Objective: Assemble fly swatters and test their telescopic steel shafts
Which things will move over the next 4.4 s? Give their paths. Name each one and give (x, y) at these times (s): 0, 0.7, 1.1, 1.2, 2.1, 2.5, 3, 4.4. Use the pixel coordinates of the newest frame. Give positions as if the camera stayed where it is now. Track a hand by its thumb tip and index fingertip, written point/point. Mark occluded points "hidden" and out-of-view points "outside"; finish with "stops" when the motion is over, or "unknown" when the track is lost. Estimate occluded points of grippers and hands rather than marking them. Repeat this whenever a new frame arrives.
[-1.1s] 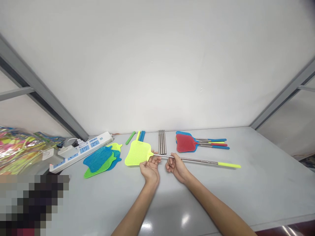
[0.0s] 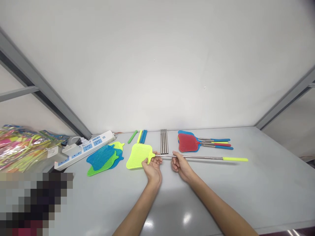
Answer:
neon yellow fly swatter with telescopic steel shaft: (172, 156) (169, 154) (169, 154) (169, 155) (168, 156) (168, 157) (171, 157) (175, 169)
left hand: (148, 159)/(154, 153) (144, 159)/(150, 153) (145, 157)/(150, 154) (145, 157)/(151, 154) (145, 157)/(151, 159) (141, 160)/(150, 160) (145, 156)/(154, 156) (154, 168)/(164, 163)
right hand: (175, 152)/(176, 163) (186, 146)/(186, 154) (186, 147)/(186, 154) (187, 147)/(187, 154) (186, 147)/(185, 154) (186, 147)/(185, 154) (190, 148)/(186, 153) (194, 155)/(191, 164)

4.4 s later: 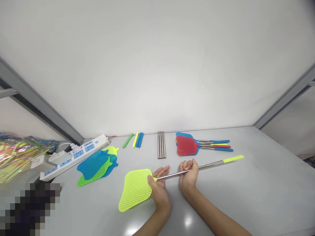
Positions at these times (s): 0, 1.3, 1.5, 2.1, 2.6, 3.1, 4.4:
neon yellow fly swatter with telescopic steel shaft: (173, 175) (169, 164) (159, 162) (157, 162) (155, 161) (166, 160) (168, 170)
left hand: (151, 175)/(161, 169) (144, 164)/(153, 163) (134, 164)/(144, 162) (133, 163)/(142, 162) (131, 163)/(140, 161) (145, 161)/(155, 156) (147, 175)/(160, 173)
right hand: (193, 159)/(190, 170) (180, 154)/(176, 161) (191, 150)/(188, 155) (194, 148)/(191, 152) (193, 146)/(192, 147) (198, 144)/(200, 149) (194, 147)/(196, 154)

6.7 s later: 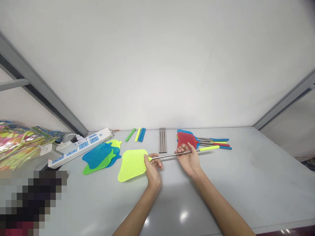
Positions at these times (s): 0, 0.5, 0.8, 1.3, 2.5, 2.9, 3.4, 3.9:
neon yellow fly swatter with telescopic steel shaft: (166, 156) (160, 154) (161, 154) (163, 154) stops
left hand: (146, 156)/(156, 156) (138, 154)/(146, 155) (135, 155)/(147, 154) (138, 155)/(149, 154) (141, 155)/(150, 154) (143, 153)/(147, 148) (146, 155)/(150, 154) (140, 157)/(147, 153)
right hand: (189, 143)/(187, 147) (195, 141)/(196, 146) (198, 141)/(198, 146) (197, 142)/(198, 146) (191, 144)/(193, 148) (190, 146)/(191, 150) (192, 148)/(192, 153) (193, 148)/(194, 153)

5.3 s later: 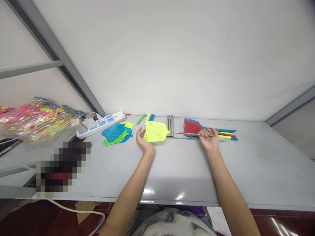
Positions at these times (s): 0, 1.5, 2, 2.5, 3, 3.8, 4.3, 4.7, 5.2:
neon yellow fly swatter with telescopic steel shaft: (183, 133) (186, 142) stops
left hand: (140, 133)/(142, 128) (157, 133)/(158, 137) (155, 131)/(156, 137) (155, 131)/(156, 136) (155, 132)/(155, 136) (156, 132)/(156, 138) (157, 131)/(158, 137) (158, 131)/(159, 133) (180, 145)/(181, 146)

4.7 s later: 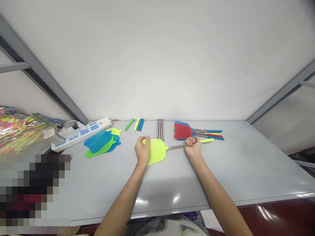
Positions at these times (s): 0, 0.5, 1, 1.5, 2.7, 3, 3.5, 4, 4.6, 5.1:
neon yellow fly swatter with telescopic steel shaft: (177, 146) (176, 148) (176, 149) (177, 150) (169, 156) (163, 159) (169, 159) (172, 161) (175, 163) (177, 163)
left hand: (148, 138)/(149, 140) (171, 151)/(172, 151) (174, 152)/(172, 159) (176, 152)/(173, 160) (177, 152)/(177, 155) (176, 151)/(177, 152) (181, 152)/(178, 156) (183, 153)/(180, 159) (185, 157)/(181, 163) (186, 158)/(182, 163)
right hand: (195, 136)/(196, 142) (193, 135)/(194, 141) (196, 129)/(194, 131) (199, 129)/(196, 131) (193, 135)/(188, 141) (186, 136)/(182, 143) (194, 132)/(191, 136) (202, 130)/(198, 133) (209, 130)/(206, 132) (211, 130)/(209, 132)

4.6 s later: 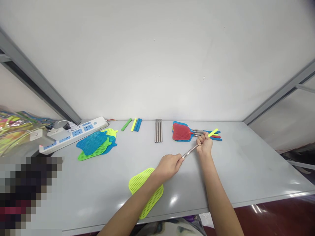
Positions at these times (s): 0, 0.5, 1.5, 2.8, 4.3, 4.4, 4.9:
neon yellow fly swatter with telescopic steel shaft: (174, 165) (176, 165) (169, 151) (168, 154) (183, 146) stops
left hand: (184, 159)/(180, 165) (185, 160)/(180, 165) (168, 153)/(167, 157) (168, 154)/(168, 157) (156, 142)/(149, 139) stops
right hand: (208, 131)/(205, 133) (210, 131)/(207, 133) (188, 136)/(190, 139) (180, 139)/(179, 144) (197, 135)/(195, 139) (196, 136)/(194, 140) (196, 138)/(193, 142)

